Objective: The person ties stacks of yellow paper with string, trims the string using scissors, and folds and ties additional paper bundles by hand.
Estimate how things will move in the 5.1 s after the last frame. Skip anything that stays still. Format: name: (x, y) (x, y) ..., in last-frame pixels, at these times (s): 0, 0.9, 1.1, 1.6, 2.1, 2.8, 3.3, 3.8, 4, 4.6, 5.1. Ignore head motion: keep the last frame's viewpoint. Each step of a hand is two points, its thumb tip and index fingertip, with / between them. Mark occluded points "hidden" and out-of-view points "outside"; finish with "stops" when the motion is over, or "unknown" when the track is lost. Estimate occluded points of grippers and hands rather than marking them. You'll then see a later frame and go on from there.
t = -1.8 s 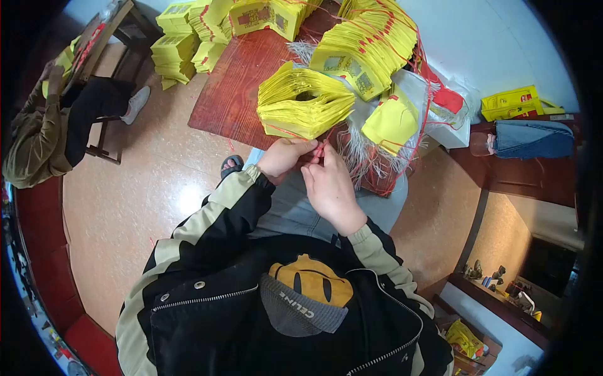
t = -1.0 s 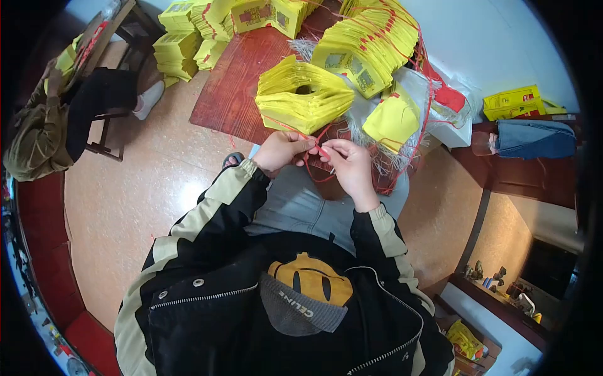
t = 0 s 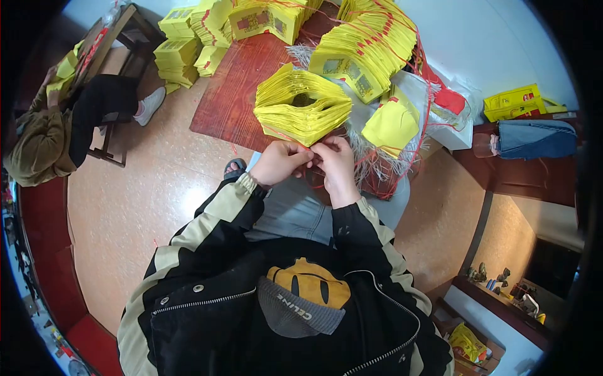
red tying string: (311, 150) (308, 140) (310, 137) (307, 138) (305, 139) (300, 137) (308, 141) (309, 139) (311, 141) (306, 138) (305, 138)
left hand: (311, 154)/(310, 163) (294, 141)/(291, 142) (291, 135)/(288, 137) (297, 137)/(289, 137) (299, 137)/(295, 143) (293, 137)/(292, 137) (301, 152)/(307, 145) (299, 144)/(306, 137) (299, 145)/(304, 137) stops
right hand: (315, 144)/(320, 138) (327, 144)/(328, 144) (328, 147)/(330, 150) (310, 153)/(315, 156) (304, 148)/(306, 150) (304, 143)/(306, 147) (303, 144)/(303, 143) (313, 150)/(312, 153) (313, 149)/(317, 153) (308, 142)/(310, 139) (306, 141)/(307, 139)

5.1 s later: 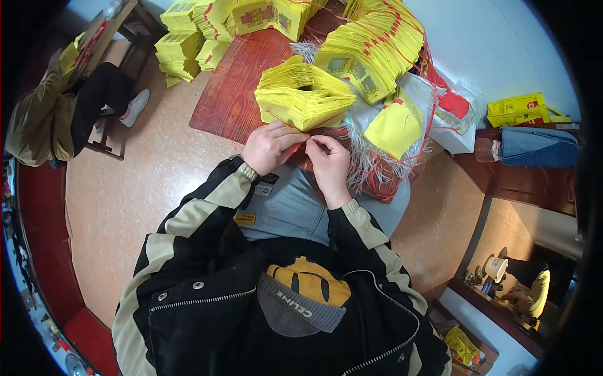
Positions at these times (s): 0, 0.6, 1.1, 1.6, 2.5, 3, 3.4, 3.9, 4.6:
red tying string: (307, 138) (306, 138) (304, 137) (304, 137) (301, 139) (298, 140) (297, 135) stops
left hand: (297, 146)/(305, 137) (293, 150)/(305, 141) (295, 147)/(300, 141) (294, 146)/(297, 141) (296, 140)/(296, 138) (296, 139)/(292, 132) (296, 138)/(293, 131) (297, 133)/(296, 126) (292, 130)/(289, 124)

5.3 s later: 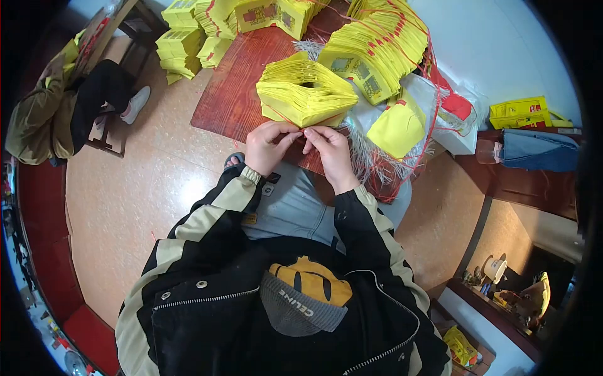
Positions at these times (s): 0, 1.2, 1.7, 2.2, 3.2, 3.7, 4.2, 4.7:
left hand: (295, 135)/(294, 129) (284, 133)/(282, 130) (282, 127)/(280, 128) (283, 132)/(279, 122) (273, 134)/(271, 132) (280, 138)/(278, 130) (275, 136)/(269, 134) (282, 145)/(277, 141)
right hand: (308, 131)/(302, 133) (310, 132)/(309, 129) (314, 131)/(319, 127) (316, 131)/(325, 129) (312, 131)/(320, 129) (311, 129)/(319, 126) (310, 130)/(319, 127) (304, 132)/(312, 130)

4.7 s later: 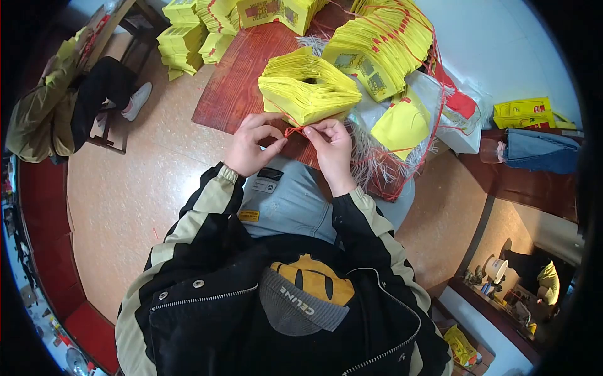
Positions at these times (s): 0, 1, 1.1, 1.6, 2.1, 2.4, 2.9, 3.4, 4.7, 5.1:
bundle of folded yellow paper: (308, 87) (308, 87) (308, 87) (308, 87) (308, 87) (308, 87) (308, 87) (306, 91) (305, 100) (310, 100)
left hand: (284, 142)/(280, 138) (277, 139)/(271, 139) (276, 138)/(270, 138) (273, 135)/(265, 135) (271, 135)/(264, 135) (271, 135)/(262, 136) (268, 137)/(264, 127) (283, 110)/(281, 74) (279, 114)/(276, 94) (285, 113)/(282, 86)
right hand: (307, 128)/(315, 127) (310, 130)/(316, 131) (310, 128)/(317, 131) (315, 125)/(324, 132) (316, 126)/(327, 138) (315, 125)/(326, 138) (318, 129)/(326, 132) (327, 119)/(341, 89) (329, 109)/(324, 90) (334, 111)/(339, 88)

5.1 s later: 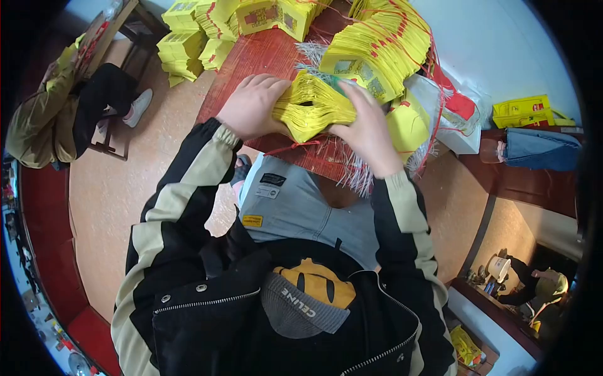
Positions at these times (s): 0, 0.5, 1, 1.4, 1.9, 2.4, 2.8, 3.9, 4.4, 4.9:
bundle of folded yellow paper: (311, 107) (304, 104) (304, 104) (303, 108) (301, 113) (303, 111) (304, 122) (300, 119) (283, 120) (272, 121)
left hand: (286, 121)/(282, 93) (289, 139)/(287, 139) (269, 117)/(273, 123) (261, 121)/(264, 123) (262, 93)/(266, 98) (246, 86)/(257, 104) (264, 111)/(264, 105) (274, 132)/(272, 94) (248, 107)/(231, 88) (289, 164)/(236, 131)
right hand: (335, 118)/(339, 94) (301, 148)/(303, 145) (327, 127)/(323, 127) (333, 135)/(336, 130) (343, 107)/(337, 105) (368, 102)/(352, 107) (348, 109)/(344, 109) (323, 150)/(335, 118) (284, 173)/(306, 145) (311, 126)/(306, 112)

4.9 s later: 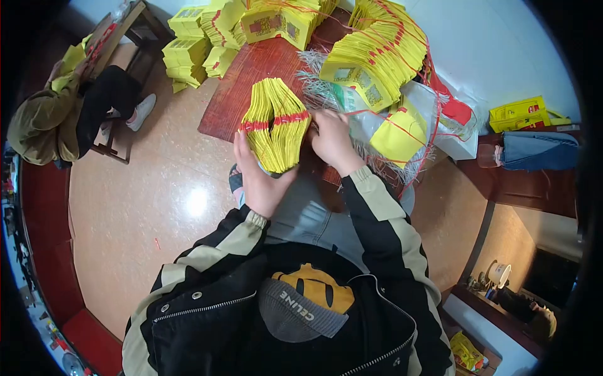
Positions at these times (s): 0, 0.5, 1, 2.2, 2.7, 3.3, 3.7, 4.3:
bundle of folded yellow paper: (275, 124) (272, 103) (268, 103) (284, 100) (269, 100) (275, 97) stops
left hand: (291, 165)/(241, 132) (258, 128)/(236, 88) (257, 127)/(238, 92) (276, 89)/(271, 85) (184, 54)/(188, 59) (266, 123)/(257, 69) (254, 113)/(246, 69) (252, 119)/(247, 78)
right hand: (313, 130)/(307, 116) (308, 145)/(312, 133) (313, 95)/(311, 89) (305, 83)/(300, 83) (354, 70)/(359, 51) (306, 148)/(315, 139) (297, 142)/(296, 145) (327, 136)/(324, 141)

